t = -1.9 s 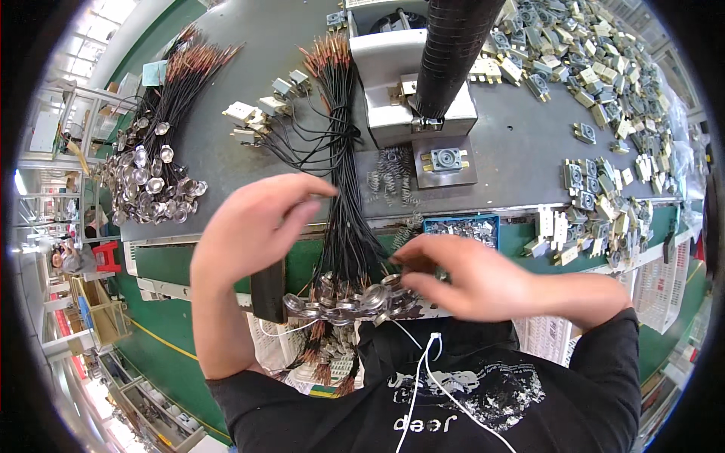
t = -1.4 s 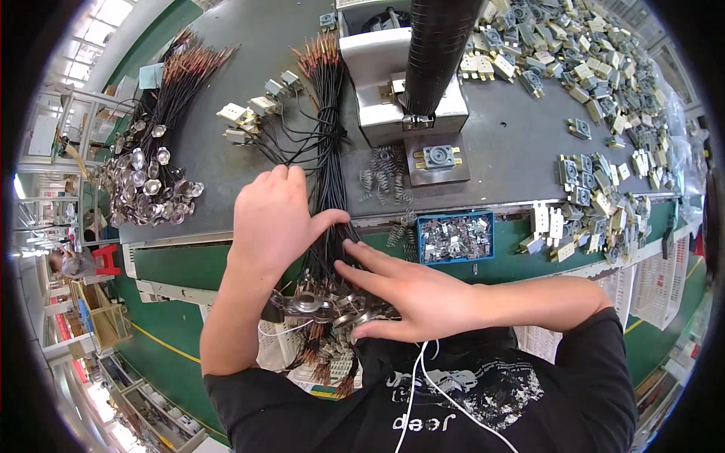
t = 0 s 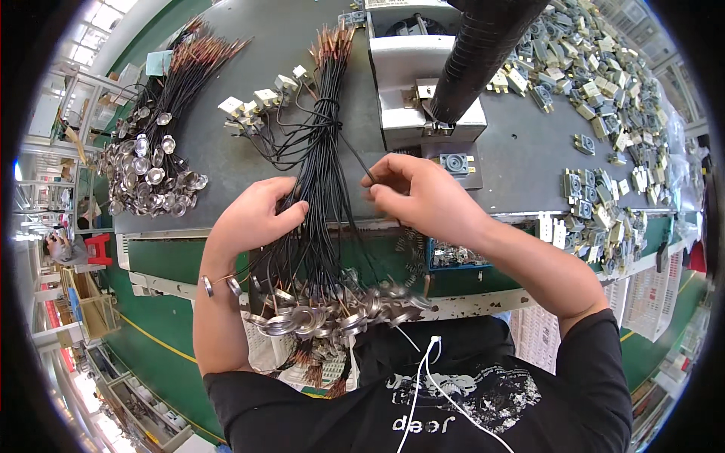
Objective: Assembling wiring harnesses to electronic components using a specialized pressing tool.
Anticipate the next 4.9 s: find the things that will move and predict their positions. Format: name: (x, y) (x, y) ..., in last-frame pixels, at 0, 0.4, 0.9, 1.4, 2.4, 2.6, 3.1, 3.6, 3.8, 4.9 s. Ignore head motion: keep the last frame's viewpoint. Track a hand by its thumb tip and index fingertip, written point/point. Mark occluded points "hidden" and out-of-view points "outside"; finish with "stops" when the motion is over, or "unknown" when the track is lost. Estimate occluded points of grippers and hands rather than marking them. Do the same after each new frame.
black wire with metal disc: (369, 176) (413, 221) (429, 214) (442, 222) (444, 197) (465, 186) (471, 174) (455, 185) (465, 185) (447, 167)
tied bundle of black wires with metal discs: (321, 181) (345, 180) (344, 151) stops
left hand: (301, 209)/(297, 205) (333, 207)/(309, 202) (389, 172)/(390, 156) (445, 172)/(442, 162) (409, 205)/(417, 196) (424, 195)/(440, 177) (439, 194)/(441, 186) (420, 199)/(419, 190) (439, 203)/(433, 190) (439, 179)/(447, 154)
right hand: (372, 187)/(369, 170) (416, 240)/(396, 208) (438, 236)/(416, 213) (448, 248)/(423, 231) (473, 216)/(457, 200) (492, 204)/(485, 160) (489, 165)/(480, 136) (464, 193)/(446, 174) (472, 188)/(464, 151) (623, 66)/(615, 16)

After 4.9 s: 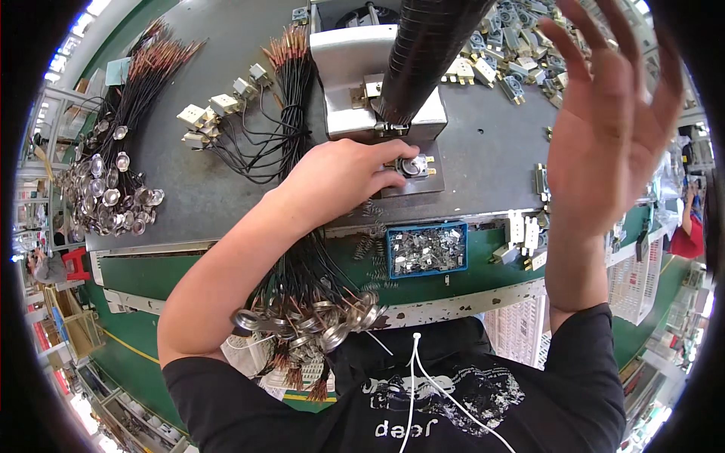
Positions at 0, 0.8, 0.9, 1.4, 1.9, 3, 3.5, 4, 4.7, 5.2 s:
black electric screwdriver: (428, 54) (526, 35) (520, 22) (421, 21) (563, 74) (569, 94) (561, 90) (559, 92) (546, 78) (509, 54)
left hand: (400, 180)/(407, 153) (400, 181)/(410, 157) (401, 177)/(413, 154) (396, 178)/(409, 155) (402, 178)/(413, 150) (413, 186)/(401, 159) (408, 173)/(408, 156) (406, 178)/(393, 166) (406, 179)/(408, 153) (405, 179)/(411, 154)
right hand: (618, 57)/(607, 0) outside outside outside (528, 19)/(510, 1) (558, 59)/outside (545, 57)/outside (487, 40)/(508, 9) (495, 55)/outside (429, 43)/(432, 17)

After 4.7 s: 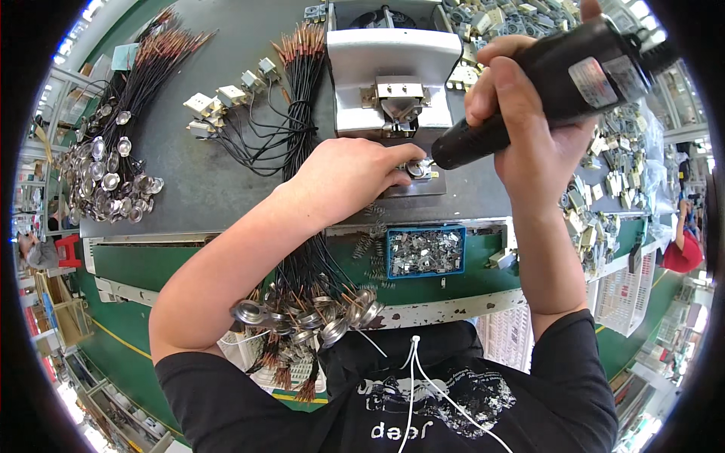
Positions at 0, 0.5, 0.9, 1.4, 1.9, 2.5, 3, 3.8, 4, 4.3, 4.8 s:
black electric screwdriver: (549, 91) (515, 65) (531, 85) (559, 103) (581, 132) (545, 52) (503, 21) (461, 18) (492, 6) (482, 14) (572, 108)
black wire with metal disc: (415, 169) (415, 170) (414, 171) (415, 171) (382, 177) (382, 177) (382, 177) (382, 177) (382, 177) (382, 177) (419, 168)
left hand: (407, 182)/(410, 157) (406, 182)/(413, 158) (402, 181)/(413, 157) (401, 186)/(411, 158) (402, 257)/(405, 253) (422, 259)/(424, 246) (420, 257)/(423, 246) (408, 244)/(407, 231) (409, 243)/(408, 230) (400, 239)/(399, 228) (402, 188)/(397, 179)
right hand: (505, 67)/(572, 1) (444, 51)/(449, 27) (459, 75)/(464, 66) (514, 76)/(511, 50) (613, 75)/(582, 40) outside outside outside outside outside (499, 63)/(506, 30)

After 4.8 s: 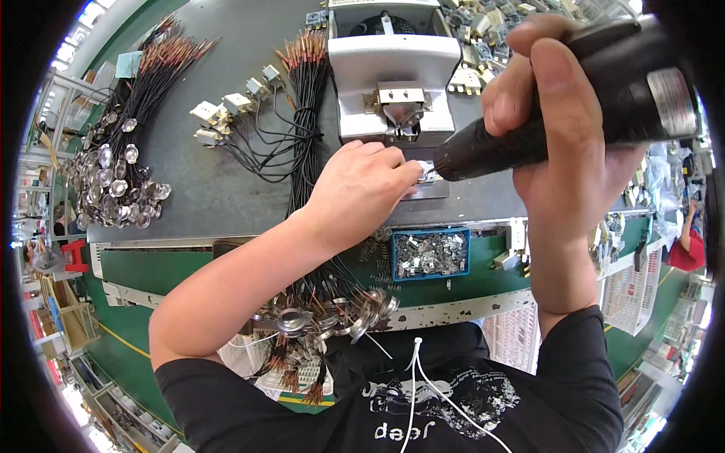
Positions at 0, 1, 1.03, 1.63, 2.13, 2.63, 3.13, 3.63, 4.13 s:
black electric screwdriver: (572, 108) (459, 62) (462, 70) (463, 73) (553, 58) (478, 59) stops
gray and cream switch housing: (428, 171) (428, 171) (428, 171) (427, 184) (426, 194) (204, 116) stops
gray and cream switch housing: hidden hidden hidden hidden hidden (516, 98) (474, 176) (424, 176) (414, 167)
black wire with metal disc: (424, 171) (408, 174) (408, 176) (414, 185) (420, 194) hidden hidden hidden hidden
left hand: (407, 191)/(402, 182) (398, 183)/(386, 166) (398, 181)/(385, 166) (408, 180)/(399, 165) (405, 208)/(425, 186) (191, 90)/(179, 72) (350, 217)/(345, 205) (337, 177)/(345, 159) (301, 151)/(307, 135)
right hand: (495, 67)/(502, 33) (379, 96)/(400, 54) (378, 98)/(396, 67) (368, 114)/(376, 85) (550, 61)/(596, 9) (517, 102)/(524, 88) (486, 191)/(486, 165) (440, 193)/(434, 167) (435, 184)/(423, 170)

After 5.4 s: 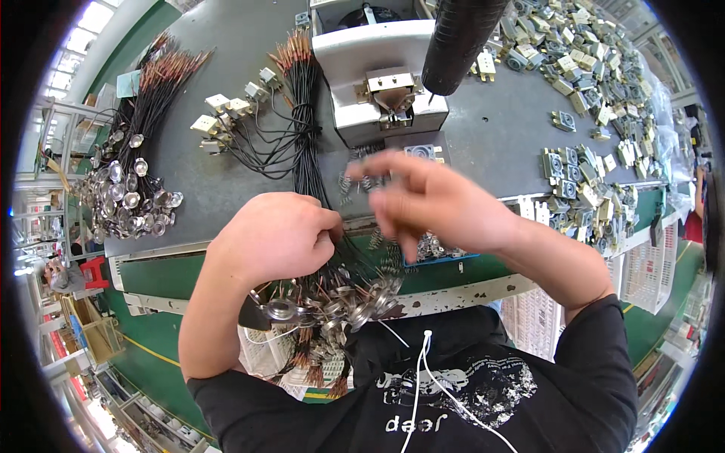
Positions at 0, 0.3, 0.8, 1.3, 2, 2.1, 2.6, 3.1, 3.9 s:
black wire with metal disc: (360, 251) (387, 179) (408, 204) (425, 199) (442, 168) (446, 167) (433, 166) (432, 189) (422, 158)
left hand: (318, 242)/(320, 237) (368, 166)/(369, 150) (417, 160)/(413, 153) (424, 181)/(420, 162) (406, 186)/(406, 170) (415, 189)/(414, 177) (387, 187)/(385, 174) (403, 196)/(395, 179) (413, 172)/(412, 149)
right hand: (380, 192)/(361, 179) (431, 226)/(401, 188) (433, 242)/(420, 210) (454, 229)/(437, 197) (459, 173)/(457, 135) (462, 165)/(453, 134) (434, 193)/(416, 154) (437, 199)/(416, 167) unknown

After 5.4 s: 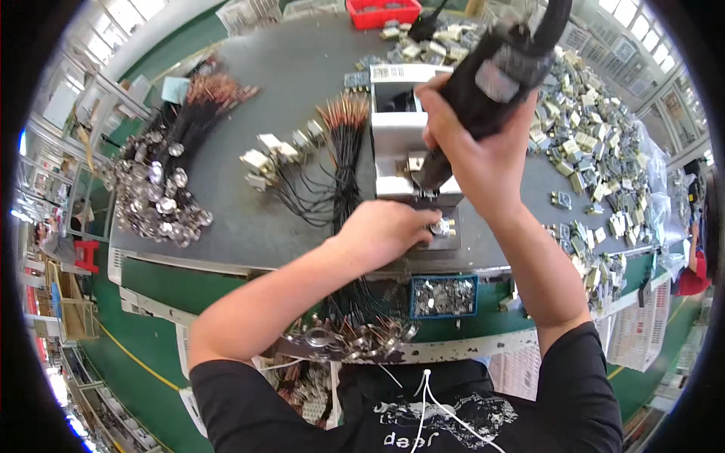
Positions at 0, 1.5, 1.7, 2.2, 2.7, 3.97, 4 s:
black electric screwdriver: (481, 96) (523, 156) (523, 158) (567, 172) (523, 113) (509, 103) (509, 111)
black wire with metal disc: (437, 228) (432, 227) (434, 227) (407, 232) stops
left hand: (426, 240)/(431, 219) (427, 235)/(427, 217) (427, 238)/(427, 219) (422, 302)/(424, 298) (425, 298)/(428, 296) (437, 289)/(445, 282) (435, 284)/(444, 277)
right hand: (427, 96)/(461, 68) (455, 167)/(464, 161) (450, 172)/(457, 160) (522, 125)/(540, 110) (445, 108)/(458, 93) (441, 106)/(450, 94) (445, 110)/(454, 99)

